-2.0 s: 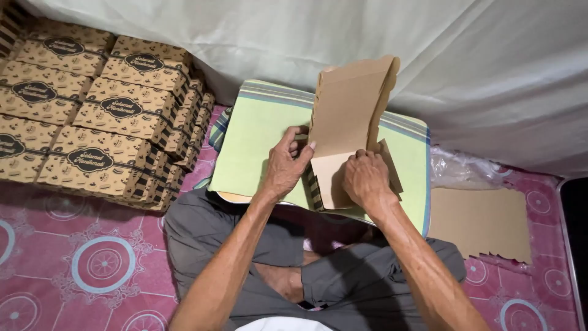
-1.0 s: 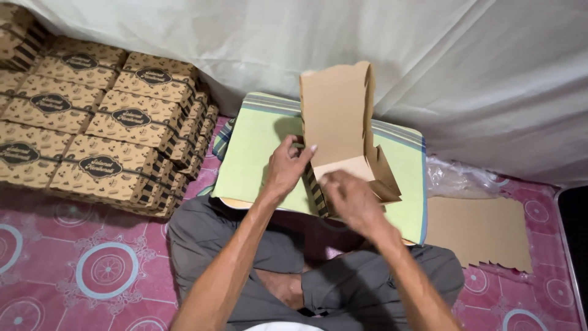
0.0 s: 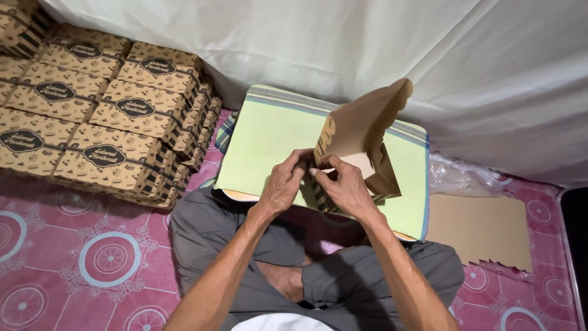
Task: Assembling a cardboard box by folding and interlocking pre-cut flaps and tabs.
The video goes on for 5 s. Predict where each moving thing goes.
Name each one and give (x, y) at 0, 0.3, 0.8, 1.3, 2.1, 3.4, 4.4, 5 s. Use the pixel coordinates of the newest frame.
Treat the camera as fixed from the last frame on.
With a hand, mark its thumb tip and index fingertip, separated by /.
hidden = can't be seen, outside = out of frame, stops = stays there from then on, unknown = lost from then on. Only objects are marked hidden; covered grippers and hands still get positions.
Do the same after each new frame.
left hand: (303, 166)/(316, 155) (304, 161)/(315, 154) (310, 165)/(304, 170) (305, 166)/(308, 171) (303, 168)/(304, 174) (312, 166)/(310, 173) (307, 169)/(315, 172) (320, 169)/(309, 176)
right hand: (317, 174)/(316, 169) (319, 168)/(318, 169) (325, 164)/(322, 167) (321, 166)/(318, 167) (321, 165)/(321, 166) (321, 158)/(325, 158) (322, 166)/(324, 167) (329, 160)/(325, 160)

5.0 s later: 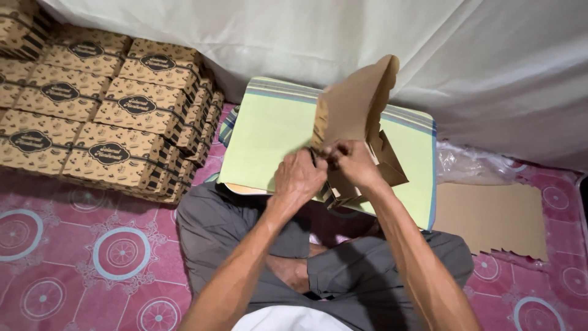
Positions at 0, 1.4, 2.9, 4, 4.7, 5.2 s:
open brown cardboard box with striped sides: (354, 138) (331, 128) (320, 129) (314, 116) stops
left hand: (320, 162)/(310, 169) (285, 145)/(271, 146) (273, 175)/(258, 156) (352, 164)/(341, 172) (349, 165)/(343, 164) (350, 165)/(344, 164)
right hand: (330, 153)/(325, 153) (346, 173)/(351, 182) (369, 175)/(363, 179) (360, 168)/(358, 170) (356, 176)/(357, 172) (359, 177)/(359, 172)

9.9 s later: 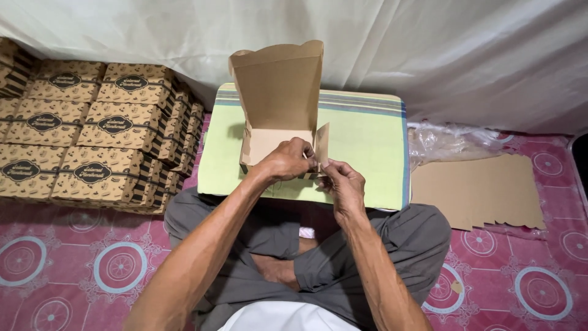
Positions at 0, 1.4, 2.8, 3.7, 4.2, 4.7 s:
left hand: (314, 164)/(311, 167) (321, 171)/(309, 171) (316, 173)/(311, 175) (311, 178)/(306, 180) (317, 178)/(310, 181) (326, 126)/(314, 135)
right hand: (322, 167)/(323, 164) (326, 171)/(335, 165) (321, 175)/(325, 181) (320, 171)/(325, 181) (322, 173)/(327, 182) (317, 176)/(324, 186)

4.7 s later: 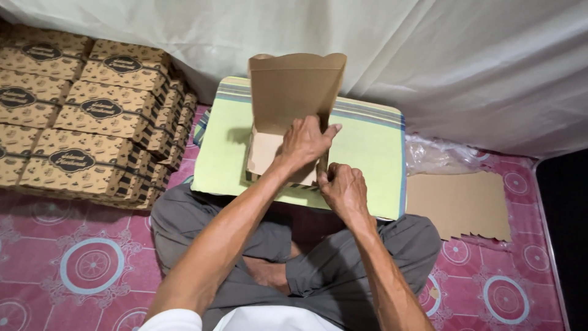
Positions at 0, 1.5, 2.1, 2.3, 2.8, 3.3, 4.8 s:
left hand: (337, 128)/(321, 135) (310, 155)/(316, 155) (317, 146)/(321, 146) (319, 144)/(322, 144) (313, 146)/(317, 145) (320, 145)/(322, 145) (310, 149)/(313, 149)
right hand: (323, 177)/(328, 187) (313, 159)/(318, 150) stops

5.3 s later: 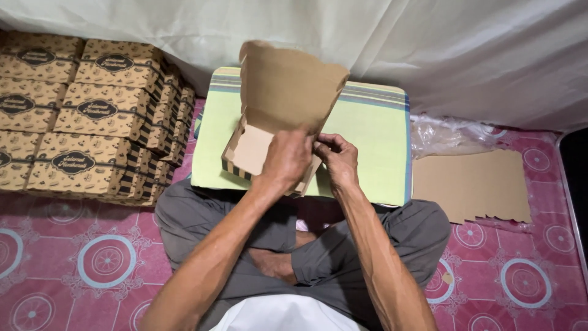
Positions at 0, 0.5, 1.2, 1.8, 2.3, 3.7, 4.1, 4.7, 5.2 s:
left hand: (309, 142)/(313, 137) (304, 151)/(307, 138) (309, 138)/(305, 137) (306, 139)/(308, 141) (302, 139)/(303, 144) (300, 144)/(306, 147) (302, 144)/(306, 143) stops
right hand: (312, 145)/(316, 136) (311, 147)/(314, 137) (311, 145)/(314, 135) (312, 143)/(315, 136) (310, 143)/(315, 137) (316, 151)/(324, 145) (313, 148)/(321, 142) stops

